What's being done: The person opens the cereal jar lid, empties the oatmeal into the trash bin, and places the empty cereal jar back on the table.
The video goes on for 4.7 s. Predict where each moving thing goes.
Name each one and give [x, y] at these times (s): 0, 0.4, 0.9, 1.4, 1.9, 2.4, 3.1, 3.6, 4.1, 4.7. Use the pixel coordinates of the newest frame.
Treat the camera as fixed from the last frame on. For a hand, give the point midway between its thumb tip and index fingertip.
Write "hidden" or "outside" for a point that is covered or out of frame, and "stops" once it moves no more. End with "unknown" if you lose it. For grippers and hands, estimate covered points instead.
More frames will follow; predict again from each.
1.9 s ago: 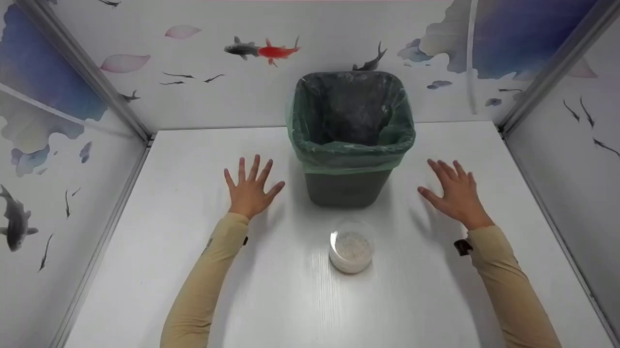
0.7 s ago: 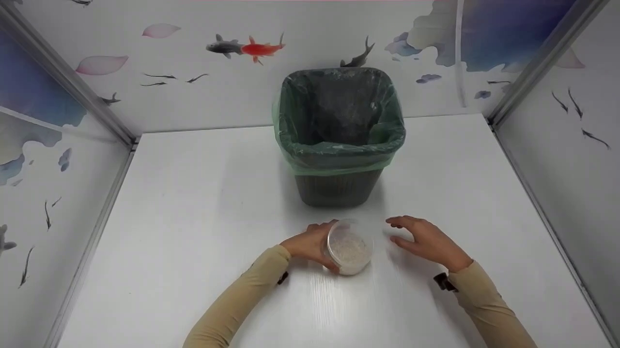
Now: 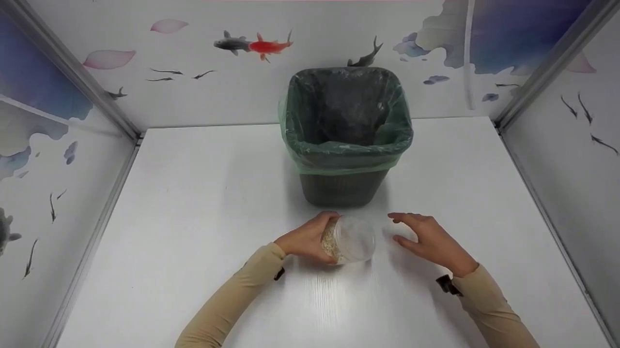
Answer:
clear plastic cereal jar: [343, 241] [341, 237] [343, 231] [337, 235] [332, 245] [334, 238] [335, 240] [331, 252] [327, 261] [324, 269]
round translucent jar lid: [356, 238] [357, 235] [362, 228] [357, 233] [350, 243] [354, 235] [354, 238] [351, 251] [347, 259] [346, 269]
left hand: [342, 240] [340, 237] [346, 229] [345, 236] [343, 241] [342, 237] [343, 239] [339, 248] [337, 259] [336, 267]
right hand: [395, 228] [381, 231] [361, 230] [352, 233] [350, 250] [357, 231] [347, 237] [347, 260] [350, 275] [346, 285]

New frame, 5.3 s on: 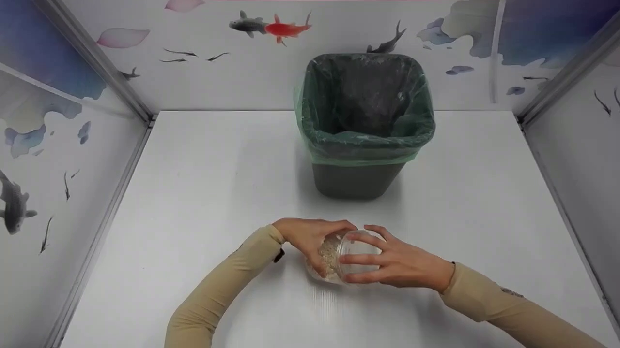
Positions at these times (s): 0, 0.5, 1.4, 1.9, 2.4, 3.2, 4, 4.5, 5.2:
clear plastic cereal jar: [333, 257] [333, 262] [332, 252] [324, 240] [305, 220] [279, 188] [276, 178] [269, 171] [271, 143]
round translucent jar lid: [360, 256] [361, 260] [361, 255] [397, 228] [431, 213] [436, 206] [440, 214] stops
left hand: [348, 256] [348, 259] [344, 250] [325, 241] [306, 223] [279, 193] [276, 184] [269, 176] [271, 149]
right hand: [359, 276] [364, 280] [359, 261] [391, 232] [429, 213] [434, 198] [442, 120] [428, 108] [428, 114]

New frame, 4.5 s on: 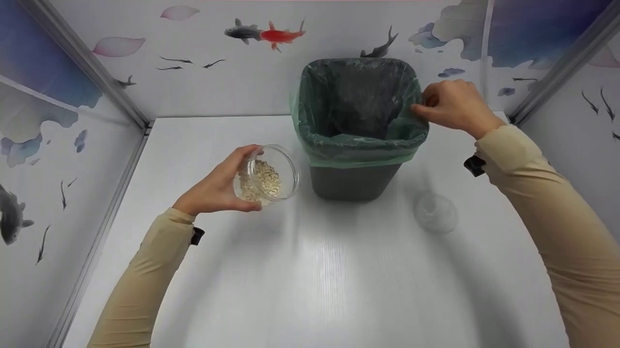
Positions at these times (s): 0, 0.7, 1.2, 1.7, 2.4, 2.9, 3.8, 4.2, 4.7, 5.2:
clear plastic cereal jar: [267, 175] [269, 147] [270, 110] [279, 84] [296, 68] [305, 65] [305, 61] [309, 62] [313, 65] [318, 71]
left hand: [268, 180] [269, 153] [269, 117] [279, 89] [300, 71] [310, 68] [311, 62] [315, 62] [318, 64] [325, 72]
right hand: [422, 110] [422, 116] [424, 122] stops

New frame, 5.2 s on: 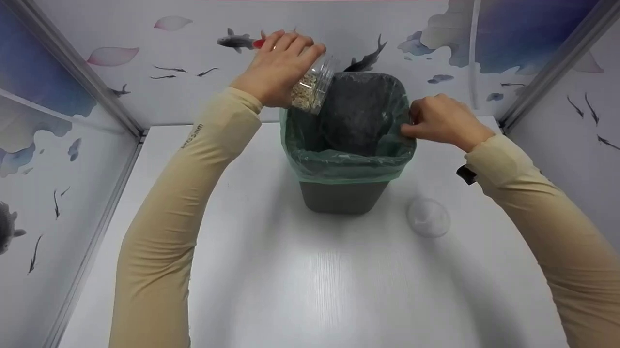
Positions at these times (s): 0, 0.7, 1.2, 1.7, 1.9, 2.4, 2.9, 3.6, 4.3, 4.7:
clear plastic cereal jar: [306, 79] [310, 83] [312, 83] [316, 85] [315, 84] [317, 85] [320, 85] [323, 88] stops
left hand: [313, 80] [317, 83] [319, 84] [322, 84] [319, 79] [320, 81] [323, 82] [329, 83] [328, 90] [327, 90]

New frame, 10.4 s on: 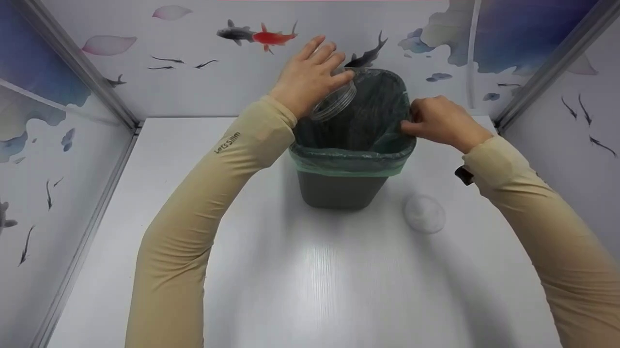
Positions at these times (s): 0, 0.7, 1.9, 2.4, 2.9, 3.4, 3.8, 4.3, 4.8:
clear plastic cereal jar: [325, 84] [323, 81] [330, 81] [336, 73] [338, 72] [341, 71] [321, 76] [258, 85] [251, 156]
left hand: [336, 85] [339, 79] [347, 87] [351, 83] unknown
right hand: [411, 126] [411, 126] [411, 126] [413, 126] [412, 126] [411, 125] [409, 124] [421, 130] [417, 157]

